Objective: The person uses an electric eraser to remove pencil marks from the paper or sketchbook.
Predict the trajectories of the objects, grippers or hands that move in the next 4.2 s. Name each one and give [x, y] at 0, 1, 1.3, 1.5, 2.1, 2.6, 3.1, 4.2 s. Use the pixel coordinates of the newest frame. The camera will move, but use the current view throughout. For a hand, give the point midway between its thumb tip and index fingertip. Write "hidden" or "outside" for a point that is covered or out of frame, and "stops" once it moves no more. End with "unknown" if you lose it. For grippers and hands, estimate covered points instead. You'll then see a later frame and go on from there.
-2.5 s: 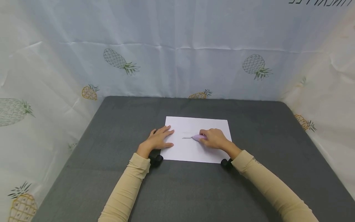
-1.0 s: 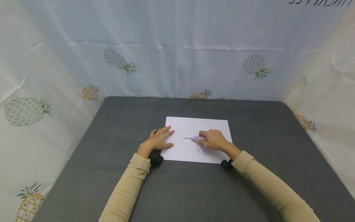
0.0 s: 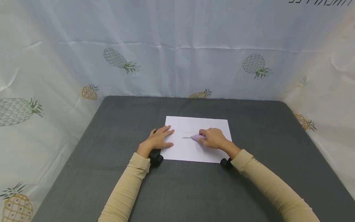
purple electric eraser: [199, 138] [198, 135] [197, 136] [197, 136] [196, 136] [199, 129] stops
white sheet of paper: [196, 139] [196, 139] [196, 139] [196, 139] [196, 139] [197, 135] [198, 130] [198, 130]
right hand: [200, 140] [200, 137] [199, 136] [199, 137] [199, 137] [201, 129] stops

